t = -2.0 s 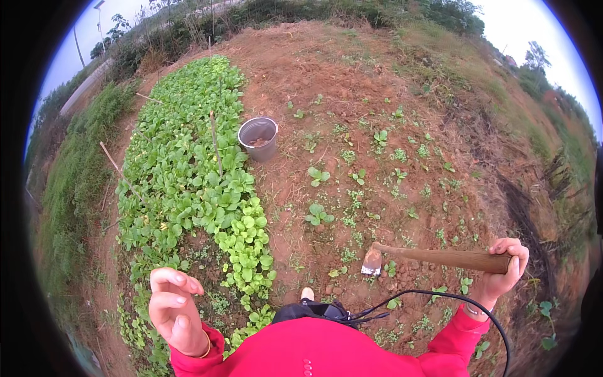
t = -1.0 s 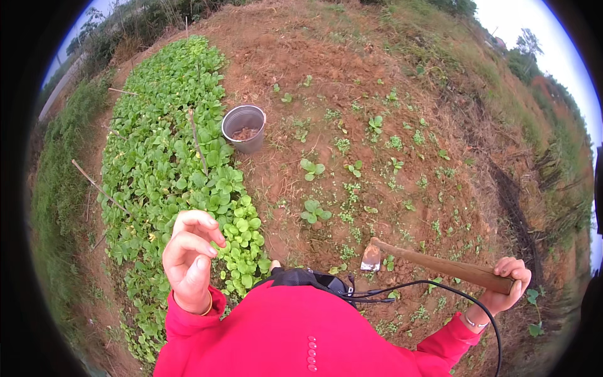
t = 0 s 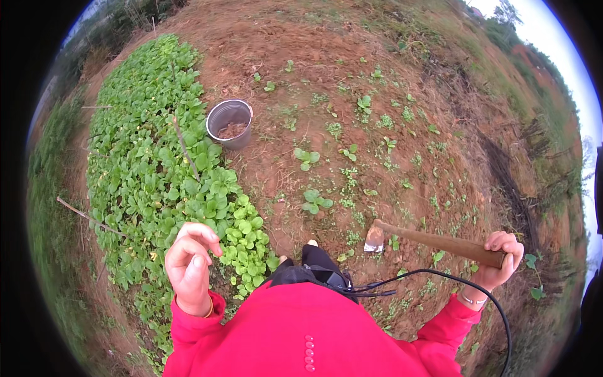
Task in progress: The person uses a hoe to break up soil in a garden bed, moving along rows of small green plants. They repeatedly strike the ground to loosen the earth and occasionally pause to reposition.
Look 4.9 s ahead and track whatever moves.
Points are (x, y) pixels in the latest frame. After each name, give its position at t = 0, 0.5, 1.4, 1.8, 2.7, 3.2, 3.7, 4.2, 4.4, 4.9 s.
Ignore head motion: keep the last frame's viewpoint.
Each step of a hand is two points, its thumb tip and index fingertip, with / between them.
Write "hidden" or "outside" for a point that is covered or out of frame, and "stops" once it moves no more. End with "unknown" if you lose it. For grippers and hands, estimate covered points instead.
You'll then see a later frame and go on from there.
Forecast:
hoe with a long wooden handle: (430, 239) (435, 236) (466, 245) (469, 250) (474, 231) (365, 207) (344, 234) (349, 246) (378, 227) (366, 223)
left hand: (200, 258)/(206, 263) (201, 248)/(206, 257) (272, 231)/(267, 239) (304, 226)/(296, 235) (324, 228)/(312, 236) (366, 191)/(369, 189) (304, 256)/(306, 228) (247, 286)/(240, 278) (303, 259)/(300, 250) (306, 265)/(299, 256)
right hand: (511, 256)/(506, 248) (508, 249)/(503, 240) (531, 278)/(526, 269) (535, 286)/(531, 279) (535, 257)/(528, 234) (355, 226)/(351, 206) (354, 225)/(345, 230) (356, 237)/(353, 240) (389, 217)/(388, 220) (362, 219)/(361, 222)

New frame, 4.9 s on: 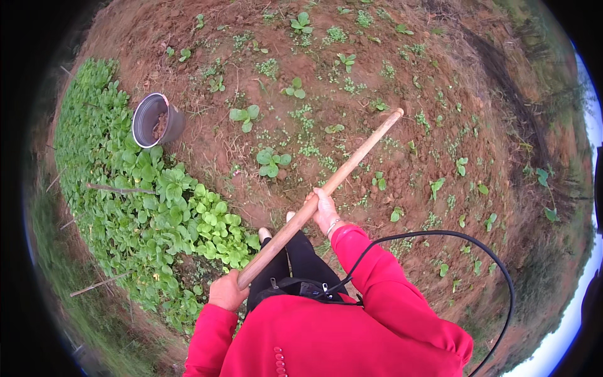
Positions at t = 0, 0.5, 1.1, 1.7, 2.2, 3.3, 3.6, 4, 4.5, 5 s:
hoe with a long wooden handle: (316, 202) (336, 195) (327, 202) (317, 189) (319, 204) (303, 219) (283, 226) (260, 263) (257, 237) (251, 250)
left hand: (248, 288)/(240, 278) (274, 265)/(267, 257) (263, 293)/(254, 284) (262, 278)/(254, 266) (262, 295)/(253, 283) (257, 319)/(247, 310) (249, 335)/(238, 327) (247, 361)/(233, 354) (251, 339)/(239, 333) (254, 348)/(243, 345)
right hand: (316, 189)/(315, 192) (342, 177)/(342, 180) (316, 202)/(317, 204) (318, 179)/(319, 183) (313, 200)/(314, 204) (289, 226)/(291, 229) (277, 217)/(280, 221) (261, 244)/(265, 249) (257, 220)/(261, 224) (251, 233)/(256, 237)

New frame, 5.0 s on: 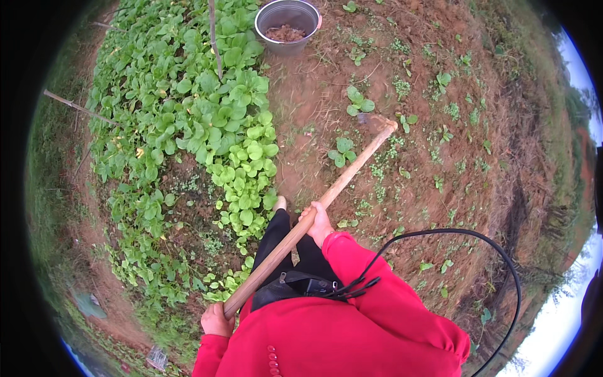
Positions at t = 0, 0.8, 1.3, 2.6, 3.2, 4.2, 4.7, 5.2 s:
hoe with a long wooden handle: (309, 219) (295, 206) (313, 196) (373, 155) (347, 163) (366, 155) (366, 165) (377, 157)
left hand: (231, 315)/(222, 306) (225, 310)/(216, 298) (222, 298)/(215, 287) (255, 238)/(252, 219) (236, 273)/(229, 256) (245, 235)/(239, 218) (256, 215)/(254, 194) (271, 209)/(267, 190)
right hand: (312, 201)/(312, 209) (298, 186)/(298, 190) (305, 189)/(304, 192) (375, 146)/(374, 151) (338, 158)/(336, 162) (362, 149)/(359, 153) (367, 157)/(367, 162) (379, 153)/(377, 157)

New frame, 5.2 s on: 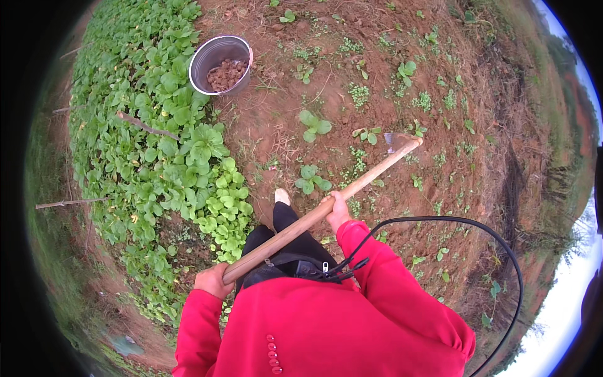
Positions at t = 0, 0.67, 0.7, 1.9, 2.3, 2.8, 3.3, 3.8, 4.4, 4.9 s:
hoe with a long wooden handle: (321, 209) (304, 204) (303, 201) (252, 153) (259, 164) (251, 188) (246, 149) (249, 157) (281, 127) (295, 115)
left hand: (232, 284)/(226, 270) (219, 285)/(213, 275) (218, 283)/(213, 274) (219, 283)/(207, 270) (225, 305)/(214, 297) (223, 318)/(215, 310) (218, 280)/(208, 271) (214, 297)/(206, 291) (211, 237)/(204, 225) (203, 226)/(196, 212)
right hand: (331, 192)/(330, 196) (308, 194)/(308, 197) (308, 190)/(307, 194) (250, 145)/(252, 150) (249, 170)/(252, 173) (246, 190)/(248, 192) (241, 143)/(244, 145) (240, 166)/(242, 169) (283, 117)/(284, 120) (296, 107)/(297, 113)

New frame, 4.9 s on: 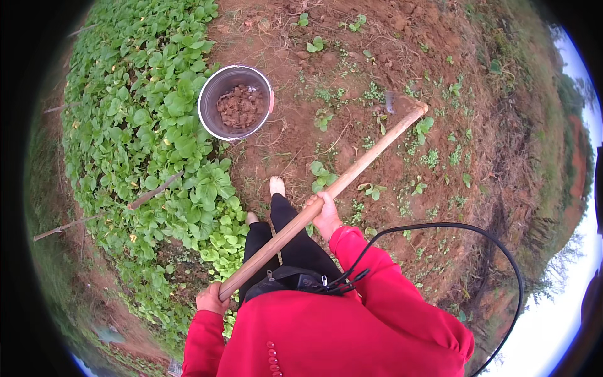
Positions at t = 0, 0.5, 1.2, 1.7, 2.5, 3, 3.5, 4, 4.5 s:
hoe with a long wooden handle: (318, 204) (302, 209) (327, 207) (347, 192) (303, 204) (333, 195) (319, 200) (323, 198) (323, 196)
left hand: (227, 297)/(220, 285) (230, 313)/(221, 302) (226, 286)/(221, 274) (264, 260)/(259, 246) (214, 303)/(207, 290) (234, 279)/(228, 264) (225, 296)/(218, 282) (243, 294)/(236, 281) (239, 288)/(232, 274)
right hand: (319, 192)/(318, 197) (300, 198)/(300, 202) (330, 191)/(330, 196) (360, 169)/(359, 173) (301, 191)/(301, 195) (341, 177)/(339, 183) (322, 185)/(321, 192) (328, 181)/(327, 187) (329, 178)/(328, 184)

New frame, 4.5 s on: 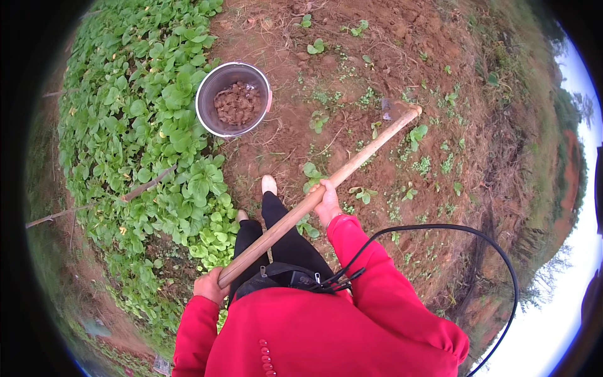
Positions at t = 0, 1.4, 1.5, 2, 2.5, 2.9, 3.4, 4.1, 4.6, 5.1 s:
hoe with a long wooden handle: (316, 197) (329, 213) (328, 211) (338, 193) (368, 185) (402, 173) (418, 155) (435, 152) (419, 157) (408, 152)
left hand: (229, 286)/(222, 271) (214, 262)/(213, 245) (210, 255)/(209, 239) (199, 204)/(202, 189) (213, 177)/(219, 160) (284, 169)/(290, 150) (383, 187)/(374, 166) (382, 184)/(376, 164) (354, 196)/(349, 174) (338, 229)/(336, 195)
right hand: (321, 179)/(321, 186) (329, 202)/(327, 205) (328, 200)/(326, 203) (346, 185)/(342, 188) (371, 175)/(366, 179) (401, 164)/(398, 167) (408, 148)/(405, 151) (429, 145)/(426, 148) (411, 151)/(409, 154) (400, 144)/(397, 148)

